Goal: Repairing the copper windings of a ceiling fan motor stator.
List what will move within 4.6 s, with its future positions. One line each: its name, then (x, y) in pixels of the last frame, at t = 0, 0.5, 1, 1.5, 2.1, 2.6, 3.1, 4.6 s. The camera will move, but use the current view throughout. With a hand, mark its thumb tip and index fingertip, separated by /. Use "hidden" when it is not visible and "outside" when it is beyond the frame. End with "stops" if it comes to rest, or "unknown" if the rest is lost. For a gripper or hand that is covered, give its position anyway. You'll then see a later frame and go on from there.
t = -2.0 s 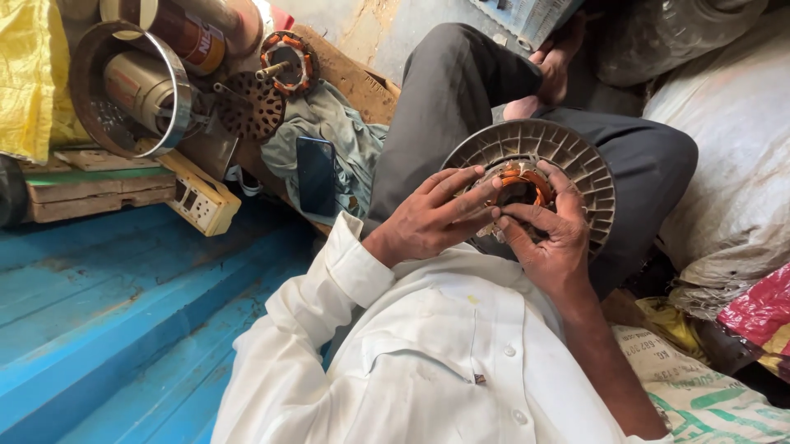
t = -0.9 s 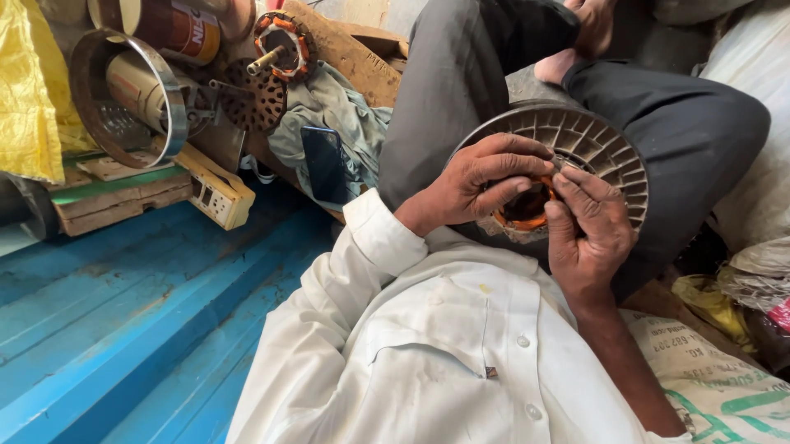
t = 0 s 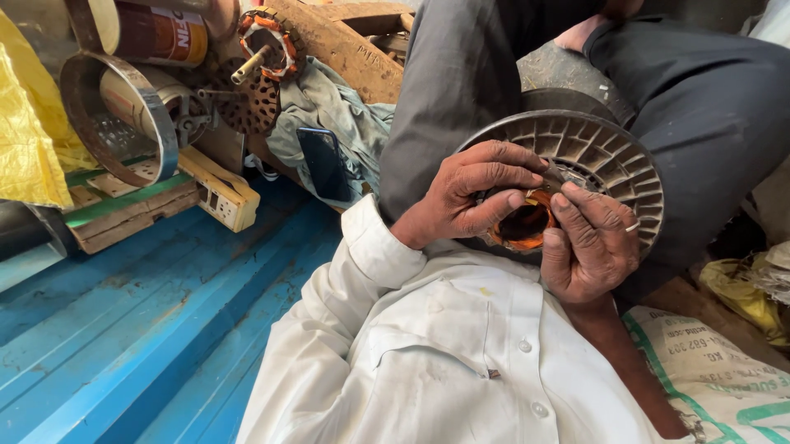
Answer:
right hand: (546, 227)/(555, 195) (546, 226)/(554, 197) (545, 229)/(554, 196) (546, 226)/(554, 196) (545, 229)/(554, 198) (544, 229)/(553, 199) (546, 229)/(554, 198) (604, 246)/(630, 230)

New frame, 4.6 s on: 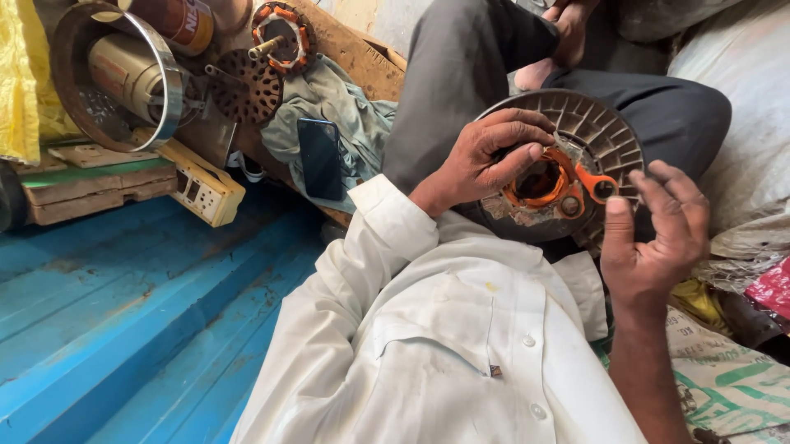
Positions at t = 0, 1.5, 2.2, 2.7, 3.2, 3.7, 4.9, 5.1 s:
left hand: (539, 150)/(550, 139) (544, 159)/(557, 148) (546, 160)/(559, 148) (542, 155)/(557, 144) (543, 151)/(554, 140) (536, 151)/(547, 140) (547, 166)/(557, 139) (548, 167)/(560, 141)
right hand: (613, 197)/(634, 183) (577, 188)/(589, 174) (577, 188)/(591, 177) (578, 182)/(592, 161) (578, 174)/(591, 159) (568, 202)/(607, 168) (572, 197)/(618, 172) (573, 193)/(616, 169)

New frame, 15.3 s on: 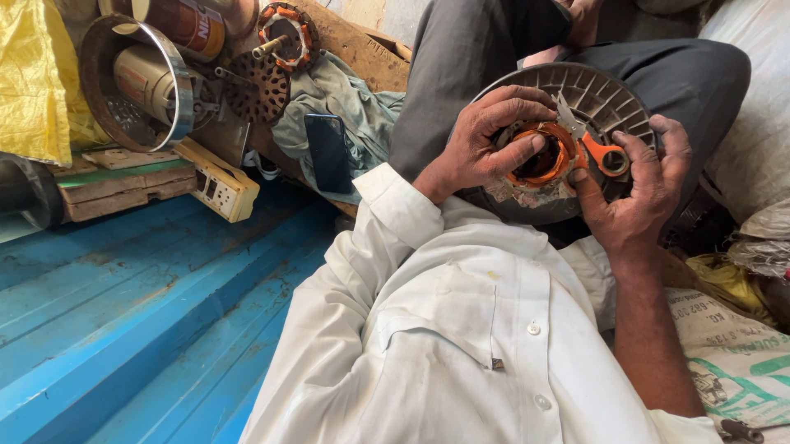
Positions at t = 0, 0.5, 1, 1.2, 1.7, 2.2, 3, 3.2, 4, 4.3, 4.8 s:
right hand: (576, 175)/(618, 145) (572, 173)/(616, 143) (573, 173)/(618, 146) (572, 173)/(616, 142) (574, 175)/(618, 142) (574, 175)/(617, 141) (574, 174)/(617, 140) (574, 173)/(618, 141) (575, 168)/(625, 141) (543, 213)/(603, 123) (513, 192)/(568, 136)

